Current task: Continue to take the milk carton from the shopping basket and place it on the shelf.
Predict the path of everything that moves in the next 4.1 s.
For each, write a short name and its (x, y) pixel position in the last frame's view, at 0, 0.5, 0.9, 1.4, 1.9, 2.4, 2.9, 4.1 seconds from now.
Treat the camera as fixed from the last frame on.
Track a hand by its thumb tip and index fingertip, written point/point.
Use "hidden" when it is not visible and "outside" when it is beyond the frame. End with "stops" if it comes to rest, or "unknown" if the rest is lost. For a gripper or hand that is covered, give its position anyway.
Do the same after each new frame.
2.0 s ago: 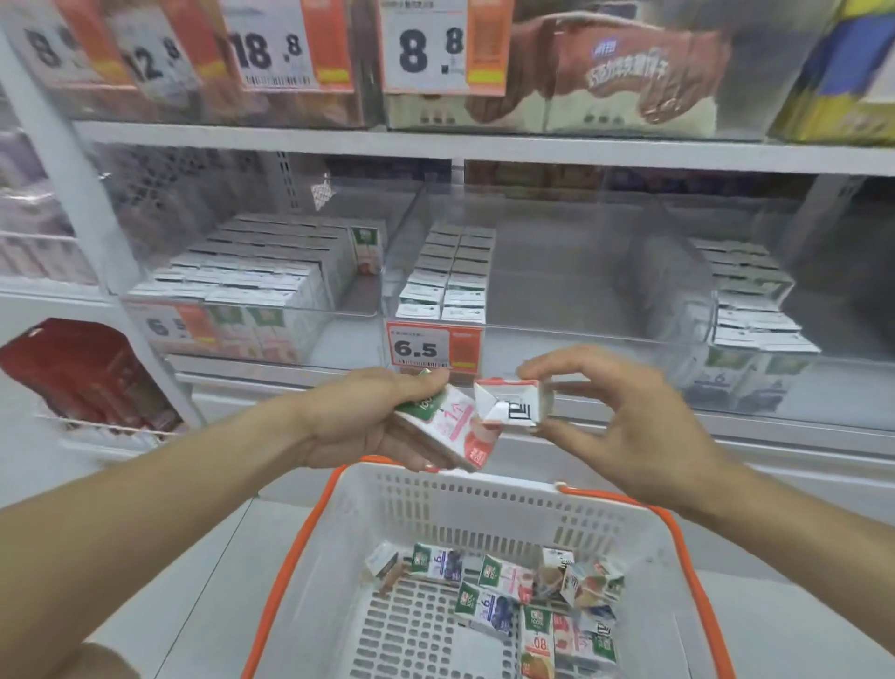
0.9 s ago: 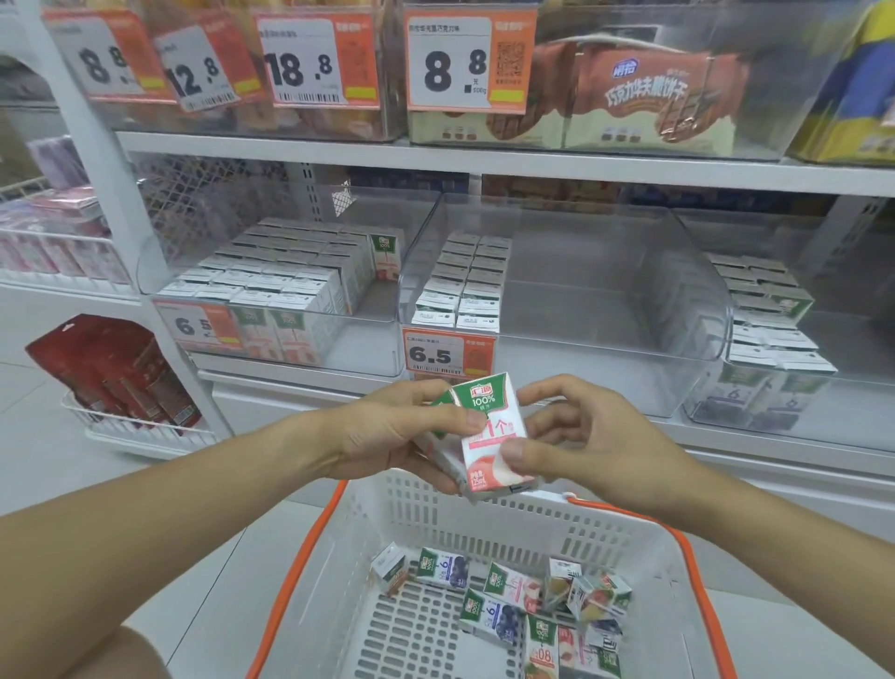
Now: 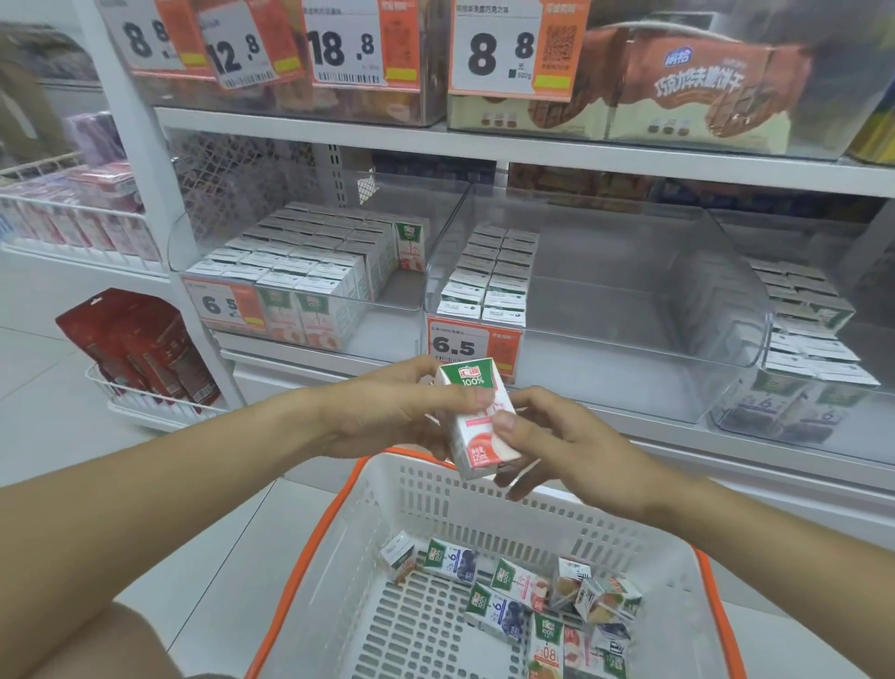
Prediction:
pink peach drink carton: (447, 413) (384, 276) (382, 203) (404, 240) (408, 241) (408, 241) hidden hidden
pink peach drink carton: (478, 416) (397, 340) (390, 247) (396, 259) stops
left hand: (495, 409)/(492, 396) (409, 361)/(410, 280) (400, 253)/(397, 196) (397, 268)/(411, 218) (393, 261)/(423, 220) (398, 272)/(422, 239) (361, 242)/(369, 238) outside
right hand: (493, 418)/(484, 414) (483, 352)/(485, 310) (449, 341)/(450, 281) (448, 348)/(456, 319) (446, 350)/(455, 319) (449, 351)/(460, 321) (441, 349)/(451, 277) outside

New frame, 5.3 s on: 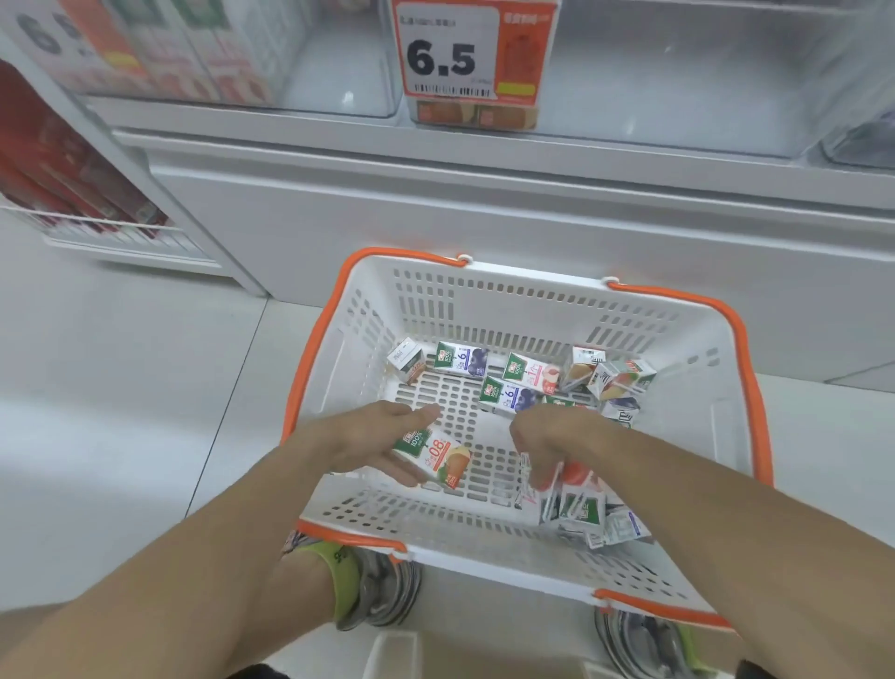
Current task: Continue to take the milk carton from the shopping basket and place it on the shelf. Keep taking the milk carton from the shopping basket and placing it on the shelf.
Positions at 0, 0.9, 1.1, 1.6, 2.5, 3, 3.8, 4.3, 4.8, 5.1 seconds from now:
orange drink carton: (432, 455) (370, 259) (312, 227) (200, 169) (191, 62) outside outside outside outside outside
pink peach drink carton: (538, 490) (487, 196) (413, 184) (268, 37) outside stops
left hand: (447, 410)/(432, 420) (483, 144)/(456, 202) (395, 122)/(366, 175) (171, 31)/(209, 95) (167, 8)/outside outside outside (488, 6)/outside outside (525, 308)/(527, 292)
right hand: (544, 487)/(546, 468) (459, 262)/(500, 164) (381, 279)/(400, 135) (247, 1)/outside outside outside outside outside (622, 69)/(631, 62) (579, 413)/(583, 397)

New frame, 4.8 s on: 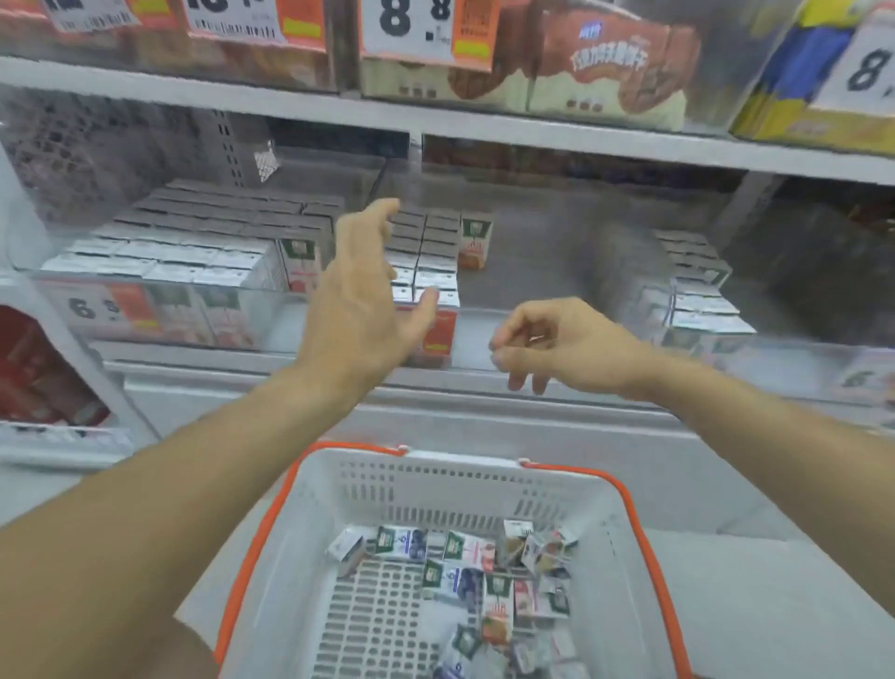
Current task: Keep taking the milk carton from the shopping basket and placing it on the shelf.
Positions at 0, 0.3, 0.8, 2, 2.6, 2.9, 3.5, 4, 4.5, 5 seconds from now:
purple grape drink carton: (457, 652) (457, 652) (461, 663) (416, 470) (386, 376) (307, 349) (137, 320) (139, 329) (249, 330) (496, 224)
pink peach drink carton: (487, 664) (487, 664) outside (515, 498) (447, 412) (375, 386) (271, 250) (293, 276) stops
left hand: (434, 293)/(399, 215) (456, 504)/(457, 488) outside/(438, 649) (430, 492)/(436, 486) (440, 429)/(427, 396) (368, 387)/(355, 349) (188, 289)/(182, 308) (190, 301)/(183, 318) (300, 381)/(288, 316) (413, 333)/(398, 259)
right hand: (496, 360)/(500, 355) (515, 600)/(517, 582) outside/(480, 647) (509, 473)/(512, 507) (464, 396)/(459, 414) (393, 369)/(400, 360) (274, 234)/(313, 235) (293, 279)/(332, 259) (283, 301)/(287, 287) (535, 228)/(526, 218)

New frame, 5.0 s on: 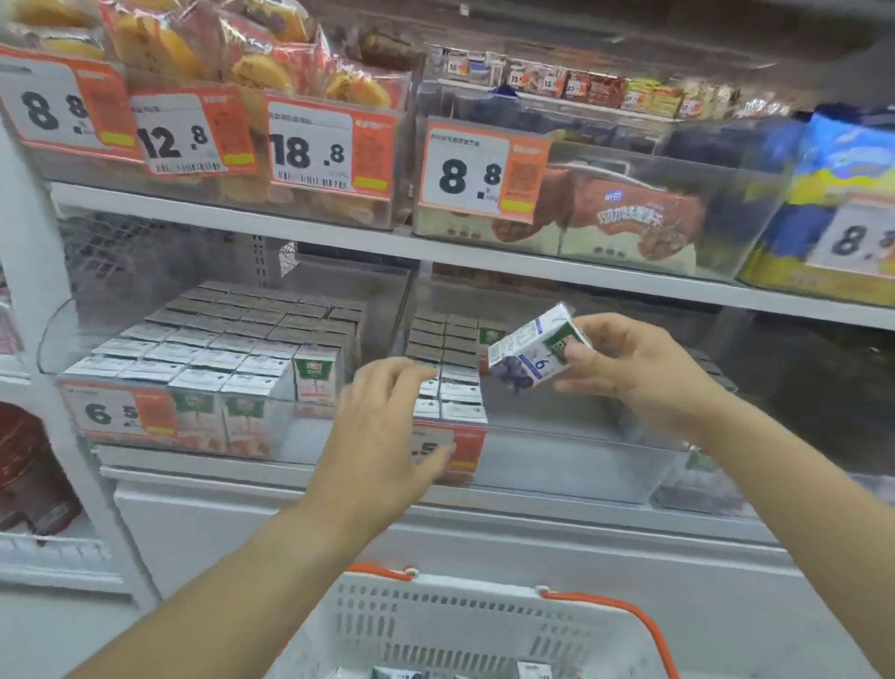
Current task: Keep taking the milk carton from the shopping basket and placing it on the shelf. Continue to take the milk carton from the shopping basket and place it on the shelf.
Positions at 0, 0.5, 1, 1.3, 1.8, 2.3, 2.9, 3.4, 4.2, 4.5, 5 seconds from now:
purple grape drink carton: (536, 349) (811, 373) (730, 408) (739, 407) stops
purple grape drink carton: outside outside outside outside outside outside outside (486, 574) (484, 549) (488, 503) (441, 485)
orange drink carton: outside outside outside outside outside outside (558, 678) (625, 522) (560, 530) (560, 407) (494, 358)
left hand: (449, 448)/(437, 374) (694, 476)/(692, 402) (703, 463)/(697, 418) (705, 458)/(699, 414) outside outside outside (520, 592)/(539, 575) (548, 517)/(535, 498) (537, 463)/(504, 461) (475, 429)/(450, 462)
right hand: (570, 352)/(558, 340) (845, 385)/(828, 367) (725, 408)/(740, 396) (759, 411)/(768, 404) (601, 647)/(592, 642) outside outside/(566, 671) (638, 555)/(638, 513) (570, 501)/(551, 461) (579, 399)/(577, 384) (489, 356)/(508, 337)

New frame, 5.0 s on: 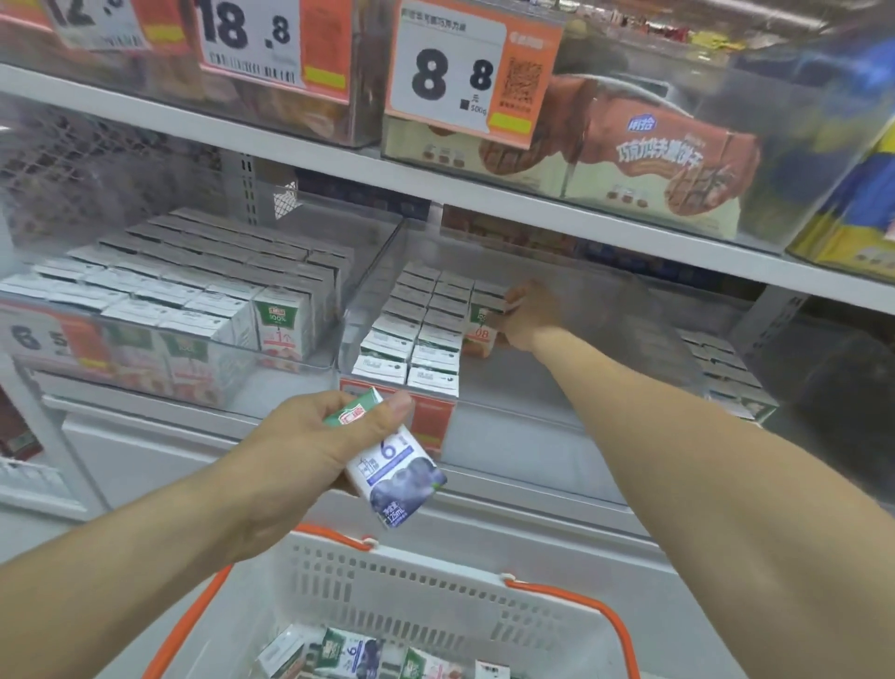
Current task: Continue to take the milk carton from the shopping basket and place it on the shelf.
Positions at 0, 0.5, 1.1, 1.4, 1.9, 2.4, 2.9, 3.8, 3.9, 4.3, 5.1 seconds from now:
purple grape drink carton: (386, 459) (478, 514) (826, 432) (849, 412) (769, 425) stops
left hand: (420, 400)/(400, 434) (510, 455)/(475, 450) (660, 432)/(682, 379) (742, 488)/(708, 355) (741, 475)/(722, 346) (731, 481)/(701, 357) (535, 652)/(546, 636) outside outside outside outside
right hand: (479, 321)/(504, 302) (505, 463)/(475, 405) (814, 447)/(825, 390) (827, 426)/(865, 385) (755, 435)/(783, 399) (791, 421)/(809, 393) (620, 615)/(624, 599) outside outside outside outside

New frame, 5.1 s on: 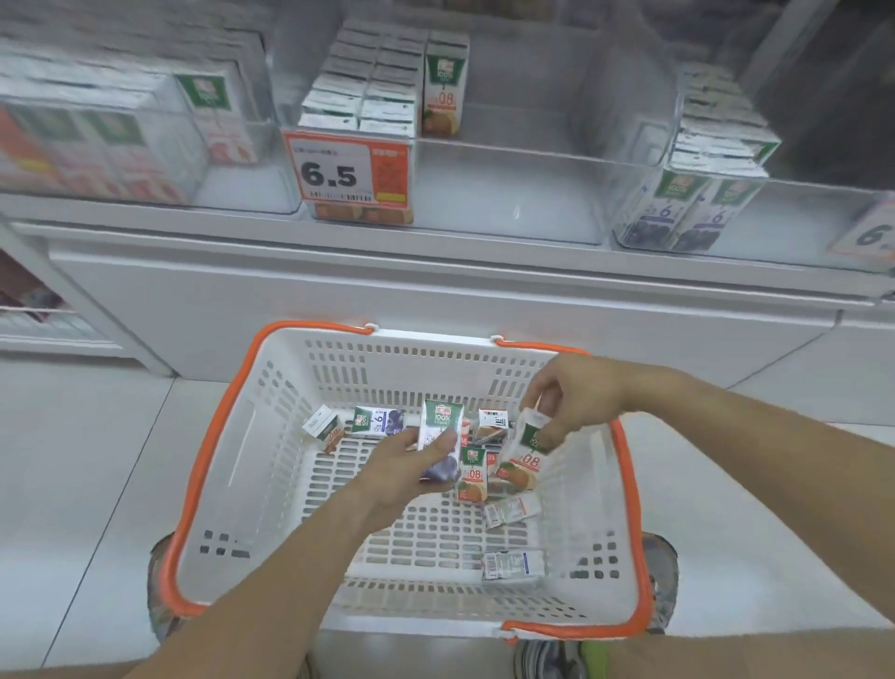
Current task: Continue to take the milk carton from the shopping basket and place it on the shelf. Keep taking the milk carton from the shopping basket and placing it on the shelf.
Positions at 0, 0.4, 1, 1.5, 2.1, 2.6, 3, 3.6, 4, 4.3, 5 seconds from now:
purple grape drink carton: (439, 442) (440, 318) (364, 115) (363, 105) (419, 83) (745, 84) (881, 97) (857, 113) (776, 148) (774, 158) (777, 160)
orange drink carton: (524, 448) (520, 304) (503, 0) (446, 80) (442, 97) stops
left hand: (456, 430)/(438, 436) (502, 343)/(487, 334) (380, 127)/(400, 157) (390, 135)/(399, 133) (449, 115)/(441, 111) (652, 190)/(638, 66) (707, 182)/(697, 71) (681, 193)/(672, 88) (672, 198)/(665, 94) (673, 199)/(668, 95) (475, 465)/(465, 437)
right hand: (540, 446)/(529, 420) (529, 274)/(523, 258) (530, 8)/outside (436, 86)/(456, 54) (473, 58)/(448, 96) (777, 103)/(761, 57) (854, 135)/outside (851, 125)/(870, 81) (766, 157)/(784, 128) (770, 160)/(788, 145) (562, 384)/(552, 376)

